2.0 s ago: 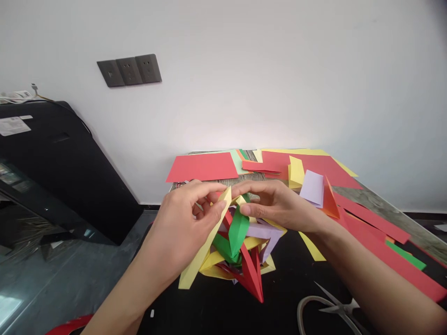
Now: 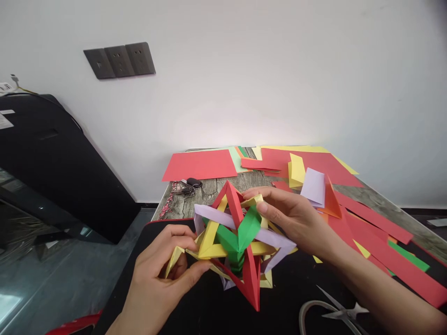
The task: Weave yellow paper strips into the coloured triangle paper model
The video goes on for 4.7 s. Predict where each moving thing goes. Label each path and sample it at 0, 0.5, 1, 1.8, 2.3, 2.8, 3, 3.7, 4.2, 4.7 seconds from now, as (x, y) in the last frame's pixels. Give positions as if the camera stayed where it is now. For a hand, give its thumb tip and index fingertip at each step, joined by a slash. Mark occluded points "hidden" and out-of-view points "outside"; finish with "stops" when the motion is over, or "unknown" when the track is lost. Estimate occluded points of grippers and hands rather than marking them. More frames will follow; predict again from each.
multicoloured triangle paper model: (240, 242) (240, 243) (241, 244) (241, 246) (240, 248) (241, 251) (239, 252) (240, 254) stops
folded pale yellow paper strip: (174, 262) (177, 268) (175, 268) (171, 267) (169, 269) (168, 272) (166, 273) (154, 272) (203, 184) (228, 220)
left hand: (204, 258)/(197, 257) (187, 254)/(202, 253) (186, 252)/(196, 262) (181, 252)/(192, 265) (182, 255)/(191, 266) (186, 257)/(191, 268) (186, 260)/(190, 267) (181, 271)/(177, 258) (211, 202)/(218, 208) (237, 209)/(252, 206)
right hand: (254, 202)/(242, 200) (253, 205)/(243, 203) (256, 205)/(244, 202) (256, 207)/(245, 203) (257, 208)/(247, 206) (257, 209)/(247, 207) (257, 211)/(249, 208) (257, 213)/(246, 211) (256, 215)/(246, 210) (257, 214)/(243, 209)

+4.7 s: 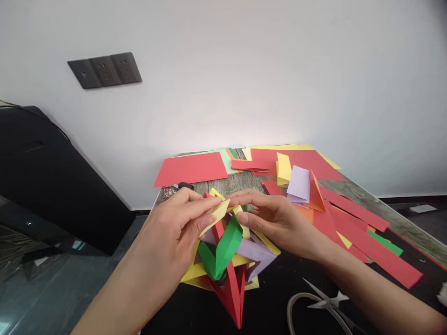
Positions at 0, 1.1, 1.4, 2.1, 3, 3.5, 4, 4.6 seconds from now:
folded pale yellow paper strip: (208, 223) (208, 234) (208, 236) (208, 236) (207, 237) (204, 243) (191, 264) (186, 274)
left hand: (216, 212)/(232, 208) (227, 216)/(237, 224) (229, 216)/(238, 224) (228, 218)/(233, 238) (230, 217)/(233, 239) (232, 218)/(238, 226) (232, 222)/(233, 218) (231, 223)/(231, 219)

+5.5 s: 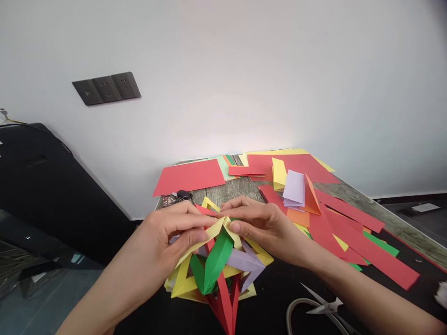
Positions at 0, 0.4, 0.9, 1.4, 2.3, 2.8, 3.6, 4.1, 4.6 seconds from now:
folded pale yellow paper strip: (184, 260) (172, 276) (178, 257) (169, 275) (168, 278) (174, 266) (176, 260) (178, 259) (193, 244)
left hand: (218, 229)/(231, 229) (215, 231)/(232, 225) (211, 227)/(223, 222) (209, 226)/(210, 199) (210, 229)/(213, 230) (209, 233)/(220, 228) (209, 228)/(220, 220) (211, 229)/(223, 218) (214, 241)/(218, 237)
right hand: (228, 226)/(214, 223) (228, 228)/(214, 222) (227, 230)/(209, 220) (223, 230)/(206, 218) (222, 231)/(203, 225) (219, 233)/(204, 234) (220, 232)/(209, 223) (220, 231)/(210, 225) (218, 230)/(208, 219)

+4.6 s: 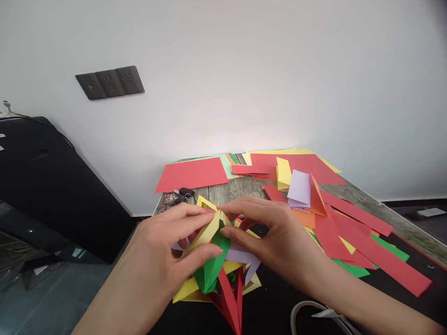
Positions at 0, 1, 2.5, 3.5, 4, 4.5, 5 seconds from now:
multicoloured triangle paper model: (219, 262) (223, 260) (223, 259) (223, 257) (227, 260) stops
folded pale yellow paper strip: (197, 242) (218, 225) (220, 227) (222, 226) (226, 230) stops
left hand: (219, 240)/(223, 235) (215, 234)/(231, 238) (216, 232)/(240, 236) (217, 238)/(238, 218) (216, 241)/(235, 226) (216, 237)/(233, 222) (215, 239)/(237, 243)
right hand: (222, 228)/(212, 216) (225, 217)/(213, 218) (229, 221)/(214, 217) (225, 223)/(219, 217) (227, 223)/(223, 221) (229, 221)/(223, 219) (229, 223)/(226, 221)

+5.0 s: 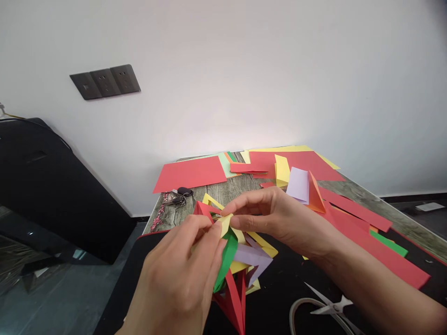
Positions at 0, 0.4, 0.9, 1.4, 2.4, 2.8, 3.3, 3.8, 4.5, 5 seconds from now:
left hand: (211, 238)/(233, 242) (215, 235)/(229, 228) (216, 235)/(232, 225) (215, 235)/(236, 219) (215, 236)/(234, 233) (217, 243)/(230, 242) (218, 240)/(229, 250) (218, 245)/(235, 242) (217, 244)/(236, 239) (216, 241)/(235, 233)

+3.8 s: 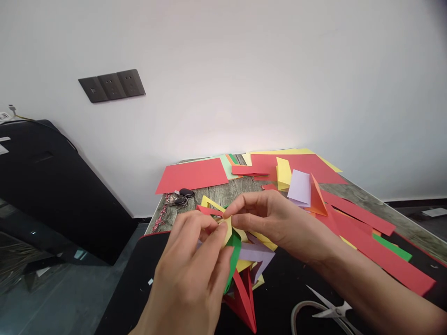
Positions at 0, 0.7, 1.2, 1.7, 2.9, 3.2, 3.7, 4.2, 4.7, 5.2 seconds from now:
folded pale yellow paper strip: (226, 231) (226, 229) (224, 227) (225, 227) (211, 235) (212, 234) (214, 235) (213, 234) (216, 233) (226, 221)
left hand: (219, 244)/(236, 241) (219, 242)/(238, 237) (218, 239)/(237, 232) (220, 238)/(239, 230) (218, 238)/(236, 226) (223, 242)/(238, 226) (223, 240)/(245, 229) (220, 239)/(241, 227) (222, 244)/(243, 228) (225, 239)/(240, 231)
right hand: (229, 222)/(225, 224) (230, 221)/(227, 222) (230, 220)/(224, 217) (228, 220)/(226, 219) (239, 226)/(232, 224) (239, 223)/(231, 221) (245, 225)/(227, 227) (240, 222)/(237, 233) (238, 221)/(228, 228) (236, 219)/(224, 219)

